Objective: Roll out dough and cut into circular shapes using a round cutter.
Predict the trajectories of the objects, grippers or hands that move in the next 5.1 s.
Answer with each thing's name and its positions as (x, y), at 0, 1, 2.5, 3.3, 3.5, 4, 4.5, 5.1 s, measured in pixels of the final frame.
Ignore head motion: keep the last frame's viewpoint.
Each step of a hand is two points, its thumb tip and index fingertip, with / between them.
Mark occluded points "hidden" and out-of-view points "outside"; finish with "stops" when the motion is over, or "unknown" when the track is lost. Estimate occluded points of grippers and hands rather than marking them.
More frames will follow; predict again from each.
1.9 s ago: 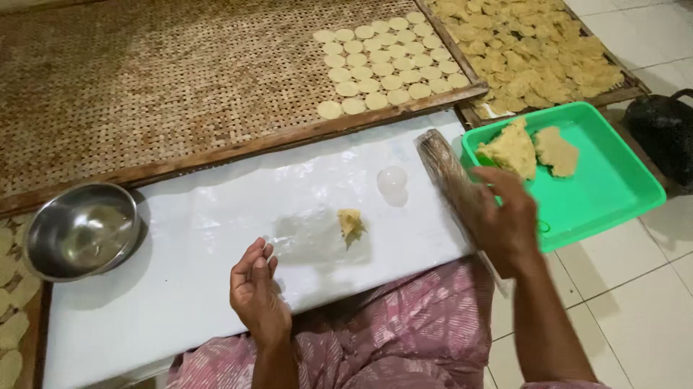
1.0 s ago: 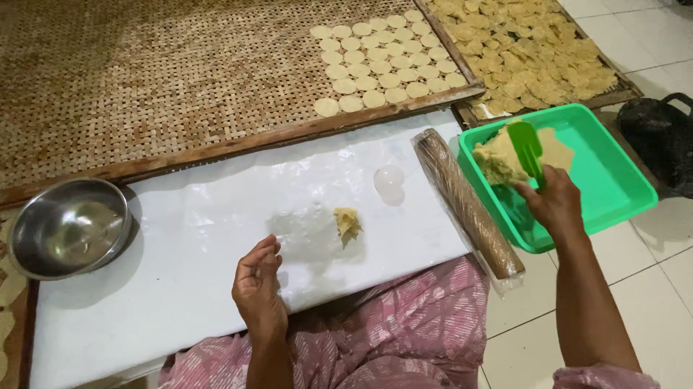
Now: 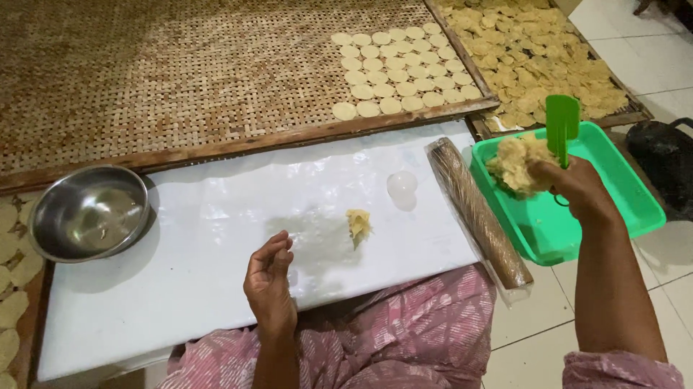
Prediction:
green plastic spatula: (562, 138) (378, 228) (504, 194) stops
yellow lump of dough: (520, 165) (351, 219) stops
plastic-wrapped wooden rolling pin: (480, 213) (480, 213) hidden (468, 215) (463, 212) (363, 232) (356, 225) (362, 232)
translucent white round cutter: (402, 186) (402, 186) (398, 155) stops
left hand: (287, 253)/(283, 246) (287, 257)/(283, 251) (282, 260)/(295, 256) (311, 269)/(311, 270) (308, 273)/(296, 282) (331, 199)/(311, 168) (318, 197)/(309, 164) (325, 224)/(314, 204)
right hand: (538, 170)/(541, 177) (366, 242)/(360, 212) (423, 170)/(411, 139) (465, 251)/(477, 207) (465, 254)/(486, 206) (388, 252)/(365, 221) (366, 203)/(361, 180) (374, 211)/(369, 188)

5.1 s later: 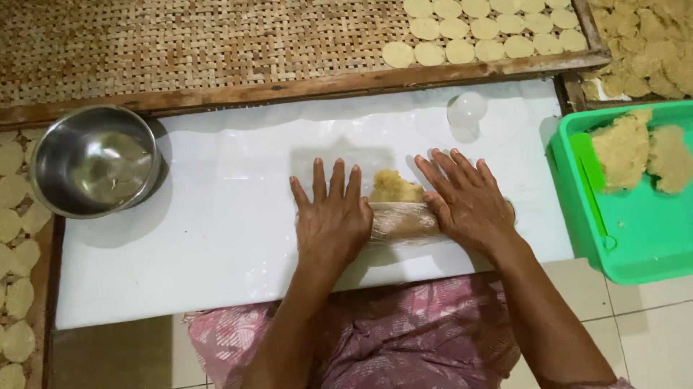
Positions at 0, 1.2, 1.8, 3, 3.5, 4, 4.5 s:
plastic-wrapped wooden rolling pin: (406, 219) (400, 212) (408, 230) (399, 202) (382, 199) (381, 199) (377, 211)
left hand: (364, 201)/(353, 172) (355, 187)/(352, 143) (363, 223)/(349, 187) (359, 204)/(347, 164) (359, 173)/(340, 128) (344, 167)/(337, 135) (338, 195)/(324, 169)
right hand: (424, 193)/(420, 161) (410, 175)/(412, 141) (423, 206)/(424, 167) (432, 225)/(423, 183) (409, 191)/(405, 154) (408, 181)/(404, 142) (405, 190)/(403, 156)

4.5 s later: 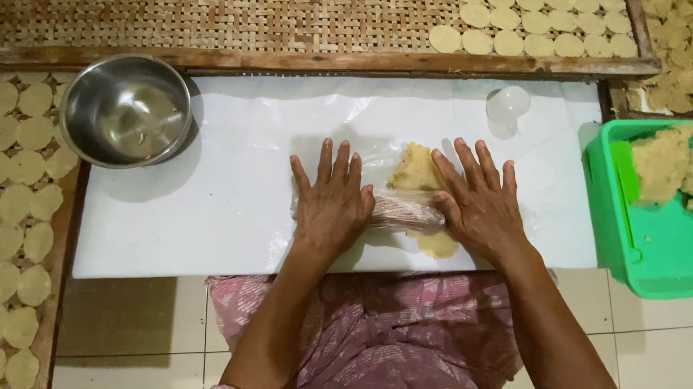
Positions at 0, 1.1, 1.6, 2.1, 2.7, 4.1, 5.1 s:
plastic-wrapped wooden rolling pin: (404, 210) (410, 257) (411, 199) (417, 201) (423, 205) (429, 242) (417, 206)
left hand: (366, 189)/(353, 159) (361, 277)/(360, 236) (381, 242)/(355, 192) (381, 201)/(360, 174) (386, 205)/(367, 179) (396, 251)/(380, 208) (375, 178)/(366, 143)
right hand: (436, 191)/(436, 155) (457, 277)/(445, 230) (442, 205)/(442, 162) (447, 155)/(435, 132) (464, 167)/(458, 142) (473, 241)/(487, 204) (461, 189)/(456, 149)

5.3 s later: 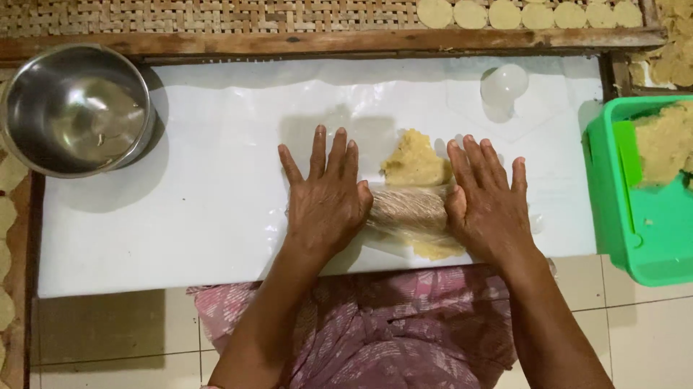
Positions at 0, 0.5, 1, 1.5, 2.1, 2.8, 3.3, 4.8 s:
plastic-wrapped wooden rolling pin: (408, 207) (403, 218) (405, 238) (439, 239) (430, 266) (430, 202) (424, 222) (417, 160)
left hand: (362, 183)/(350, 146) (359, 209)/(344, 174) (362, 261)/(350, 216) (382, 245)/(385, 218) (403, 284)/(379, 232) (363, 178)/(367, 117) (383, 208)/(370, 168) (372, 130)/(367, 74)
right hand: (457, 189)/(452, 147) (451, 206)/(449, 165) (443, 254)/(448, 205) (491, 263)/(491, 226) (478, 265)/(476, 229) (487, 151)/(479, 125) (463, 204)/(466, 165) (460, 126)/(456, 88)

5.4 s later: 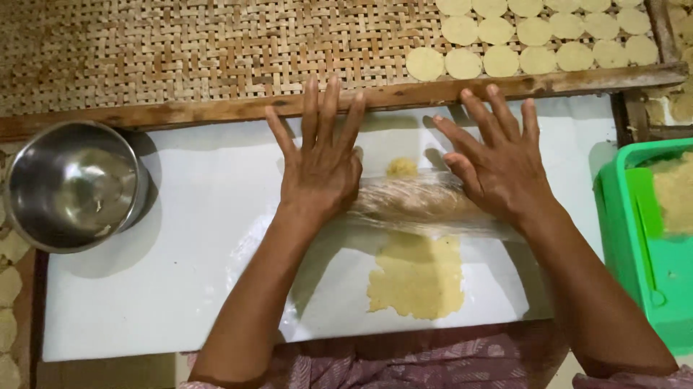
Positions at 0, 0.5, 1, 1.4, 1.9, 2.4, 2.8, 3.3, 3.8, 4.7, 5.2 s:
plastic-wrapped wooden rolling pin: (410, 201) (409, 213) (416, 243) (419, 270) (421, 272) (419, 282) (426, 312) (416, 260) (408, 286) (417, 218) (418, 279)
left hand: (354, 153)/(355, 91) (358, 194)/(353, 144) (368, 248)/(351, 205) (373, 285)/(358, 243) (385, 246)/(365, 203) (367, 265)/(351, 225) (379, 311)/(356, 267) (359, 276)/(355, 235) (373, 283)/(350, 240) (345, 180)/(353, 124) (378, 298)/(368, 262)
right hand: (449, 154)/(440, 119) (451, 191)/(450, 149) (470, 223)/(461, 191) (477, 270)/(481, 231) (472, 236)/(463, 205) (469, 268)/(463, 225) (479, 320)/(487, 257) (469, 291)/(474, 241) (452, 284)/(454, 252) (461, 172)/(468, 169) (457, 291)/(462, 248)

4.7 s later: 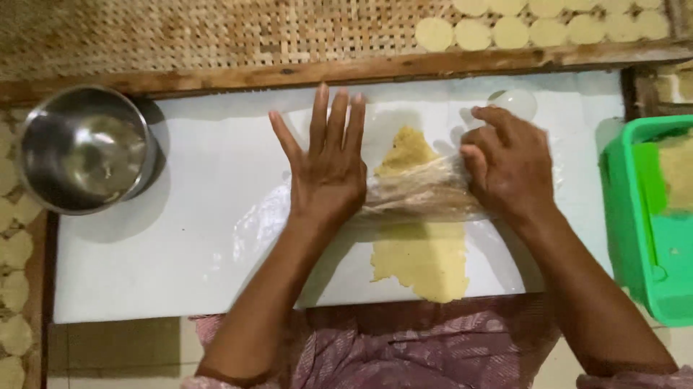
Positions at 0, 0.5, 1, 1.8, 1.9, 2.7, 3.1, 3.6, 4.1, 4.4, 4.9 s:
plastic-wrapped wooden rolling pin: (418, 191) (418, 252) (415, 188) (412, 175) (413, 180) (429, 205) (430, 212) (432, 231) (427, 211) (419, 275) (411, 238)
left hand: (349, 155)/(357, 97) (379, 272)/(370, 234) (381, 192)/(365, 147) (376, 174)/(350, 145) (381, 183)/(354, 153) (390, 218)/(373, 177) (391, 226)/(377, 185) (383, 256)/(382, 215) (373, 229)/(373, 192) (373, 293)/(365, 251) (359, 226)/(345, 180)
right hand: (462, 145)/(469, 145) (456, 266)/(462, 223) (451, 192)/(453, 158) (469, 134)/(456, 112) (474, 142)/(460, 119) (496, 186)/(484, 147) (496, 204)/(492, 159) (495, 239)/(495, 199) (485, 239)/(478, 190) (465, 293)/(468, 251) (468, 198)/(468, 210)

